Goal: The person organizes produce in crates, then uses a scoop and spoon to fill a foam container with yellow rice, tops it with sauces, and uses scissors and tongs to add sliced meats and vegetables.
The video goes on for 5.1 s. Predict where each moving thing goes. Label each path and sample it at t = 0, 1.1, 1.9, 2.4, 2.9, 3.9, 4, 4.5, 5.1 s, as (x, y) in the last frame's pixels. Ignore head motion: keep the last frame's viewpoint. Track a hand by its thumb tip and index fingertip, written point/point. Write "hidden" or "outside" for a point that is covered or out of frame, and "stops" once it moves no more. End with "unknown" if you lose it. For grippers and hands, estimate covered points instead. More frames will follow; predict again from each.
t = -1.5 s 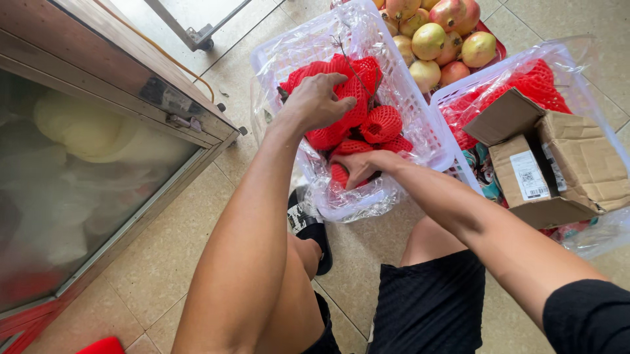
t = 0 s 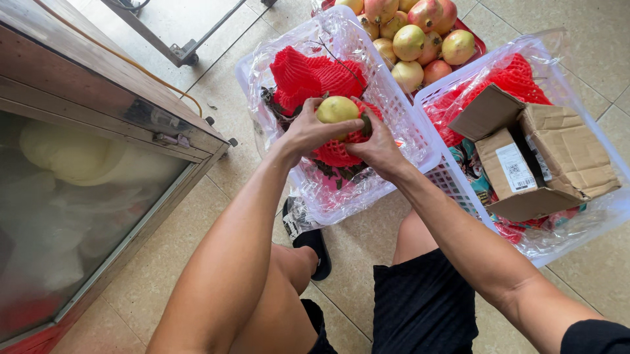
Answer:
yellow-green pomegranate: (337, 112) (295, 114) (292, 120) (290, 118) (329, 97) outside outside outside hidden
red foam fruit net: (340, 146) (319, 172) (319, 172) (319, 172) (319, 172) (319, 172) (319, 172) (319, 172) hidden
left hand: (356, 127)/(320, 102) (298, 91)/(289, 101) (313, 119)/(290, 102) (304, 101)/(286, 100) (334, 75)/(317, 77) (333, 47)/(318, 3) (334, 47)/(320, 1) (325, 31)/(314, 5) (322, 39)/(308, 17)
right hand: (341, 146)/(348, 101) (320, 104)/(311, 105) (315, 96)/(308, 106) (301, 149)/(315, 154) (316, 126)/(339, 68) outside outside outside (328, 117)/(313, 108)

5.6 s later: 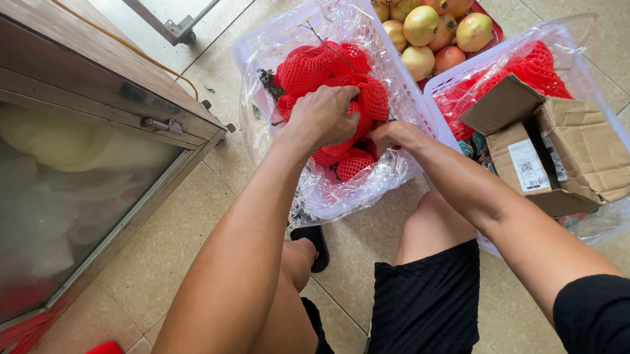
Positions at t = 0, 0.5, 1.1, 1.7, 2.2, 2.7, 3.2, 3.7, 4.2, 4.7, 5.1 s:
red and yellow pomegranate: hidden hidden (355, 116) (330, 102) (329, 105) (337, 117) (296, 99) (320, 88) (433, 32) (432, 8) (419, 10)
red foam fruit net: hidden (374, 153) (356, 115) (342, 81) (337, 82) (349, 82) (368, 90) (354, 140) (385, 125) stops
left hand: (353, 117)/(353, 94) (349, 118)/(346, 91) (368, 112)/(348, 120) (343, 101)/(314, 71) (359, 113)/(308, 93) (352, 117)/(335, 87) (316, 82)/(297, 74) (341, 64)/(314, 66) (402, 35)/(381, 18) (413, 46)/(392, 18) (398, 38)/(379, 19)
right hand: (373, 148)/(360, 141) (390, 161)/(362, 138) (376, 100)/(363, 96) (367, 84)/(384, 62) (358, 89)/(349, 81) (360, 91)/(353, 82) (377, 99)/(375, 88) (358, 147)/(342, 122) (416, 44)/(448, 8) (417, 22)/outside (406, 24)/outside

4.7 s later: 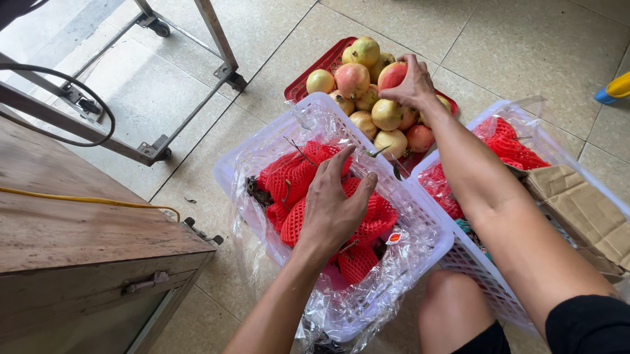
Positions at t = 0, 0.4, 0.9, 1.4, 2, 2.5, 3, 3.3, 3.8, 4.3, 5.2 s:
red and yellow pomegranate: (394, 79) (383, 79) (377, 81) (377, 81) (377, 81) (377, 81) hidden hidden hidden hidden hidden
left hand: (374, 176)/(349, 145) (358, 168)/(337, 144) (349, 177)/(320, 145) unknown
right hand: (383, 96)/(403, 58) (374, 97)/(393, 56) (376, 99)/(380, 83) unknown

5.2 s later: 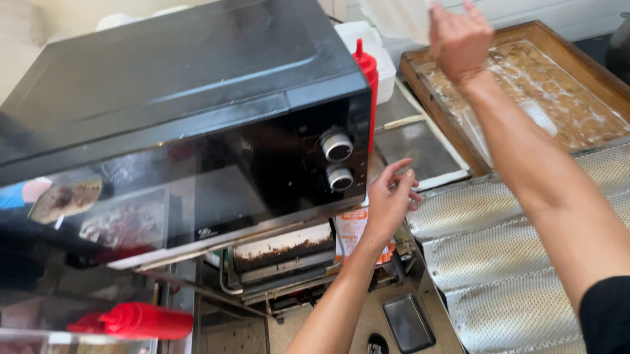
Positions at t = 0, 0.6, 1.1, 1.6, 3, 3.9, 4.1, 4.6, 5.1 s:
white foam clamshell container: (399, 17) (282, 162) (197, 267) (88, 284) (251, 338) outside outside outside outside
left hand: (413, 173)/(413, 160) (532, 224)/(536, 213) (231, 245)/(257, 224) (78, 304)/(118, 286) (210, 315)/(220, 300) outside outside outside outside

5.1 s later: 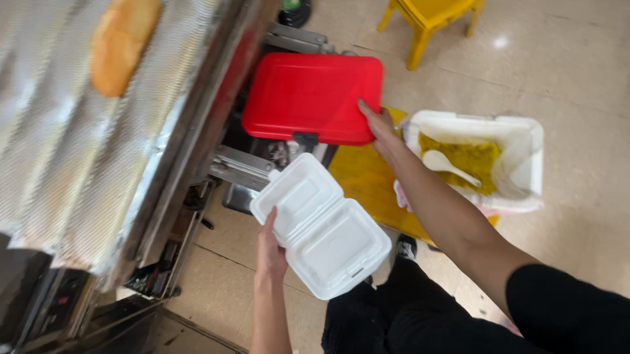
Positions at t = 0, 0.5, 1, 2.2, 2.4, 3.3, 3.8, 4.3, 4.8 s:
white foam clamshell container: (319, 224) (335, 189) (340, 168) (374, 175) (374, 175) (367, 168) (354, 164) (407, 162) (356, 176)
red cooler lid: (314, 98) (283, 77) stops
white plastic rice paddle: (445, 165) (400, 131) (402, 139) (397, 140) (393, 141) (394, 147) (422, 142) (428, 134) (411, 133)
left hand: (273, 209)/(285, 203) (303, 168)/(304, 168) (328, 146)/(331, 138) (354, 143)/(359, 144) (355, 143)/(359, 144) (348, 141)/(351, 139) (334, 140)/(334, 139) (369, 126)/(382, 126) (321, 147)/(335, 149)
right hand: (361, 99)/(362, 102) (395, 119)/(395, 122) (409, 141)/(412, 141) (400, 140)/(402, 145) (396, 143)/(396, 147) (392, 148)/(391, 154) (425, 142)/(425, 145) (442, 131)/(438, 126) (425, 141)/(419, 136)

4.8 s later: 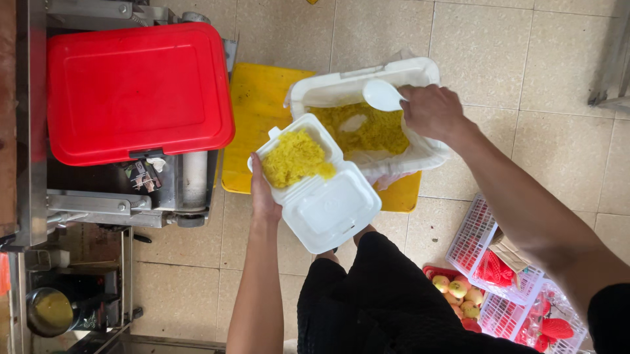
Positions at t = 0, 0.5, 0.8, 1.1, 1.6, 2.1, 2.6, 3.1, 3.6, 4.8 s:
white foam clamshell container: (315, 182) (303, 194) (305, 198) (303, 197) (303, 195) (304, 194) (312, 182) (385, 170) (435, 175) (421, 191)
white plastic rice paddle: (387, 97) (355, 138) (350, 141) (344, 139) (329, 146) (336, 133) (366, 128) (395, 134) (408, 170) (477, 162)
left hand: (255, 154)/(281, 146) (242, 175)/(264, 165) (244, 177)/(264, 168) (241, 176)/(260, 168) (241, 177)/(260, 167) (242, 176)/(261, 168) (249, 164)/(272, 154) (312, 142)/(334, 127) (394, 158)/(376, 131) (367, 159)/(365, 137)
right hand: (405, 114)/(397, 106) (363, 140)/(364, 138) (353, 144)/(354, 146) (349, 141)/(348, 141) (334, 147)/(341, 150) (340, 138)/(340, 136) (369, 132)/(368, 140) (413, 155)/(414, 135) (432, 202)/(425, 163) (524, 178)/(500, 148)

